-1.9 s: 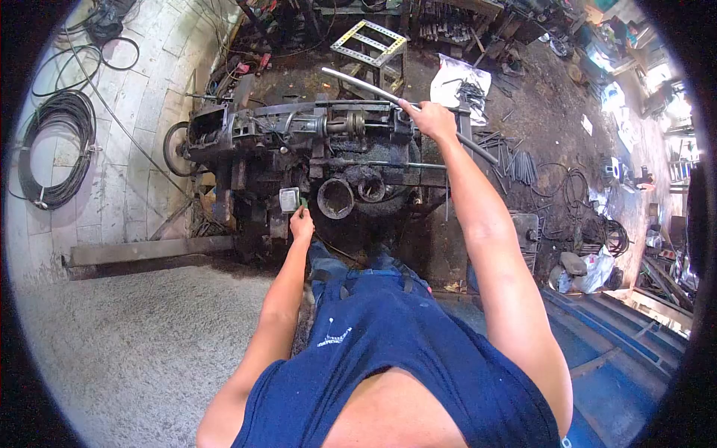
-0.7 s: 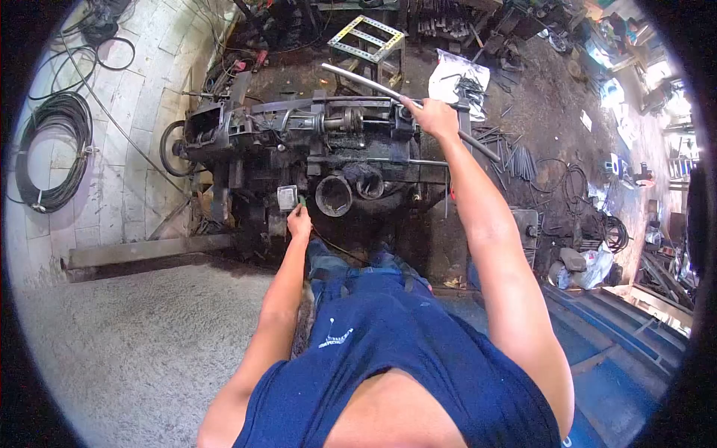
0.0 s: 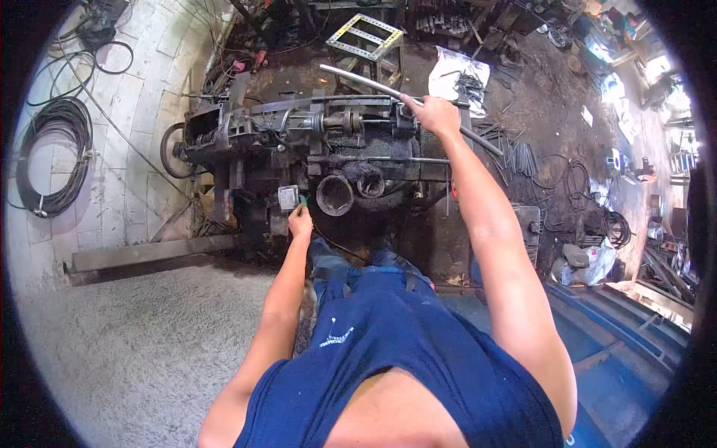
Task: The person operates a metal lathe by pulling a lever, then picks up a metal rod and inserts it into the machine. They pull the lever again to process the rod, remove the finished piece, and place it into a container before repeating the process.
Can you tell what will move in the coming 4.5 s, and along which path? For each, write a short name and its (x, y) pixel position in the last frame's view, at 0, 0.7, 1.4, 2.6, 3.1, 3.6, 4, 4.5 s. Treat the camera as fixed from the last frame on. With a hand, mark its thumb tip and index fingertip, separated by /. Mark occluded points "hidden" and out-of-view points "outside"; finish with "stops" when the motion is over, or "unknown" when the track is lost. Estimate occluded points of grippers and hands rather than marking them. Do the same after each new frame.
long silver lever bar: (411, 102) (412, 101) (418, 101) (446, 103) (438, 100) (433, 107) (430, 111) (437, 102)
green switch lever: (304, 200) (303, 201) (302, 202) (312, 213) stops
dark sliding vise carriage: (402, 122) (403, 121) (407, 123) (433, 126) stops
left hand: (304, 206)/(303, 203) (304, 206)/(301, 204) (304, 207)/(301, 206) (305, 172)/(301, 165) (380, 74)/(374, 69) (375, 88)/(366, 89) (395, 146)/(383, 148) (463, 173)/(445, 178)
right hand: (401, 99)/(427, 112) (401, 99)/(428, 112) (415, 101)/(436, 112) (459, 119)/(470, 124) (491, 140)/(495, 140) (494, 128)/(495, 130) (480, 79)/(476, 75) (458, 98)/(456, 97)

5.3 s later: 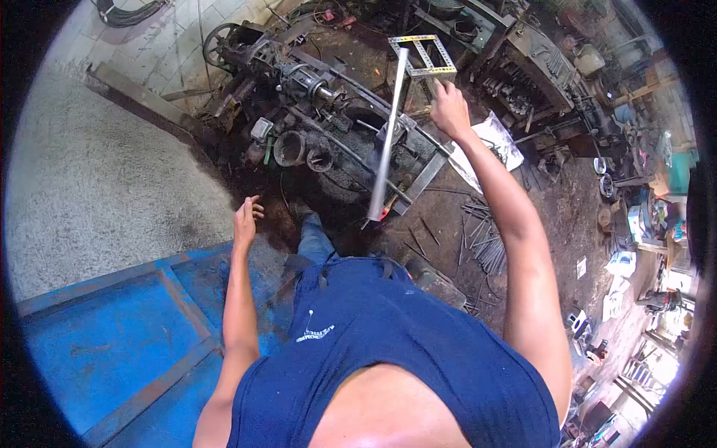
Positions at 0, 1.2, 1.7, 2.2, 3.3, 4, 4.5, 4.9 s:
long silver lever bar: (392, 125) (406, 120) stops
short dark metal rod: hidden (381, 129) (382, 130) (409, 158) (479, 226) (479, 239) (492, 243) (493, 241)
left hand: (248, 198)/(258, 198) (263, 207)/(268, 208) (272, 204)/(277, 205) (306, 191)/(308, 193) (446, 141)/(458, 167) (497, 139)/(517, 203) (502, 142)/(522, 205) (499, 148)/(518, 208)
right hand: (428, 102)/(433, 83) (408, 155)/(409, 145) (406, 156)/(410, 153) (413, 168)/(419, 169) (460, 254)/(443, 252) (440, 260)/(429, 244) (455, 268)/(453, 258) (463, 270)/(461, 256)

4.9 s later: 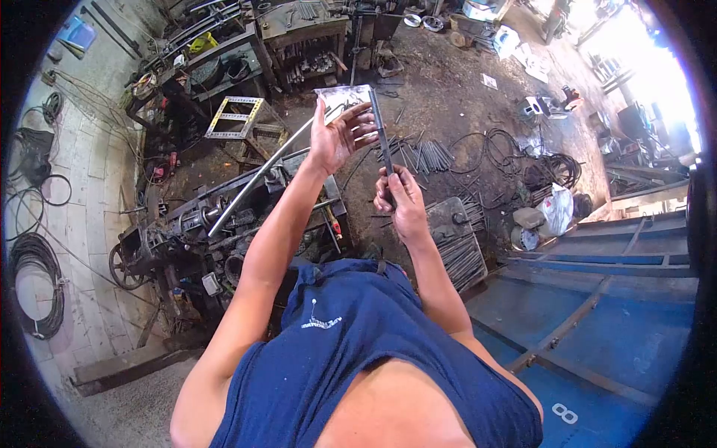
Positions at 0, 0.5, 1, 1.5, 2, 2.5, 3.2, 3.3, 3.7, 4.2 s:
short dark metal rod: (382, 139) (385, 142) (384, 149) (402, 150) (411, 200) (400, 221) hidden hidden hidden hidden
left hand: (316, 98)/(372, 106) (318, 101)/(374, 108) (322, 106)/(375, 112) (333, 107)/(384, 116) (359, 150)/(378, 160) (365, 170)/(375, 182) (370, 174)/(380, 186) unknown
right hand: (393, 175)/(382, 172) (394, 176)/(381, 175) (398, 179)/(383, 180) (408, 177)/(399, 175) (408, 207)/(405, 208) (398, 216)/(398, 219) (416, 258)/(413, 258) (418, 261)/(415, 261) (411, 260)/(409, 258) (443, 275)/(442, 271)

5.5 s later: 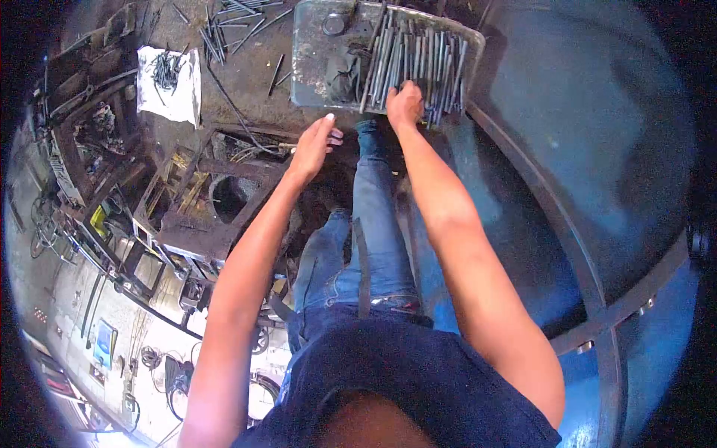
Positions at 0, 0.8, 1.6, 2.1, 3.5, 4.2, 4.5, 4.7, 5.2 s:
short dark metal rod: hidden hidden hidden (421, 79) (369, 103) (191, 371) (192, 367) (187, 364) (150, 359)
left hand: (328, 117)/(337, 120) (335, 120)/(343, 124) (318, 129)/(328, 131) (334, 131)/(341, 136) (271, 194)/(287, 179) (200, 369)/(195, 352) (200, 375)/(195, 360) (196, 367)/(190, 353) (180, 365)/(180, 355)
right hand: (393, 89)/(403, 87) (380, 81)/(387, 84) (380, 70)/(387, 71) (411, 93)/(421, 86) (363, 110)/(360, 105) (212, 373)/(205, 368) (213, 371)/(206, 365) (202, 368)/(199, 362) (162, 362)/(160, 358)

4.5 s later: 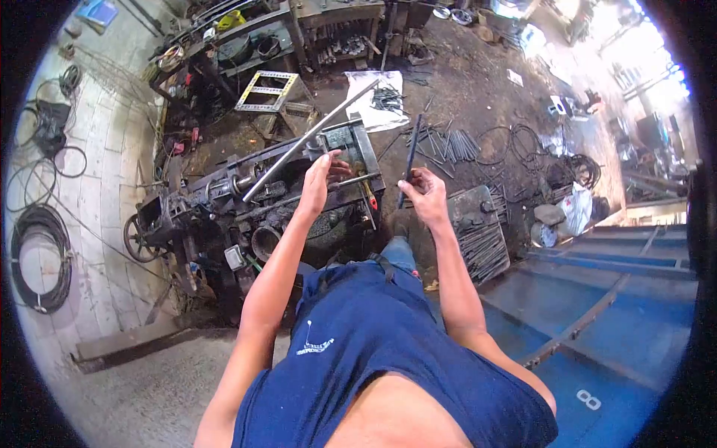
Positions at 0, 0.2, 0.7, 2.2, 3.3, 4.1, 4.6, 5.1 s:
long silver lever bar: (305, 138) (305, 138) (305, 138) (321, 136) (336, 135) (336, 135) (338, 130) (338, 146)
short dark metal rod: (410, 159) (404, 152) (428, 115) (369, 146) (355, 148) (331, 161) (328, 153) (327, 153)
dark sliding vise carriage: (313, 159) (313, 159) (313, 159) (326, 156) (342, 153) stops
left hand: (326, 155)/(342, 152) (320, 149)/(336, 145) (396, 141)/(396, 144) (306, 145)/(297, 142) (328, 173)/(326, 175) (318, 153)/(323, 157) (327, 150)/(318, 158) (327, 151)/(315, 159)
right hand: (401, 183)/(406, 176) (397, 170)/(398, 166) (419, 124)/(414, 121) (383, 148)/(380, 146) (356, 151)/(350, 142) (376, 118)/(374, 111) (357, 124)/(355, 116) (348, 115)/(331, 99)

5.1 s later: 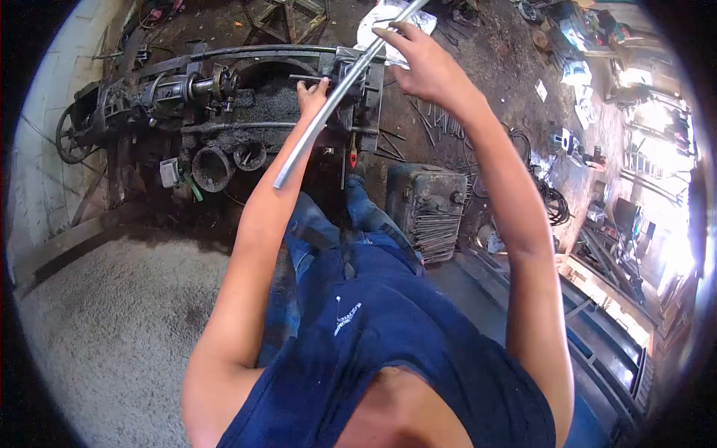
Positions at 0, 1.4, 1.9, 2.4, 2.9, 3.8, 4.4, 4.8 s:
long silver lever bar: (345, 84) (346, 73) (355, 58) (361, 71) stops
red-handled brush: (353, 155) (353, 155) (353, 155) (353, 155) (353, 155) (350, 155) (322, 172) (285, 108)
left hand: (327, 79)/(306, 82) (330, 127)/(318, 118) (284, 84)/(264, 101) (289, 40)/(267, 41) (292, 46)/(270, 50) (253, 180)/(230, 156) (209, 162)/(196, 137) (193, 165)/(180, 139)
right hand: (392, 64)/(379, 30) (433, 40)/(459, 28) (469, 27)/(463, 38) (485, 130)/(469, 131) (480, 112)/(471, 115) (344, 158)/(362, 159) (326, 187)/(335, 177) (285, 136)/(299, 111)

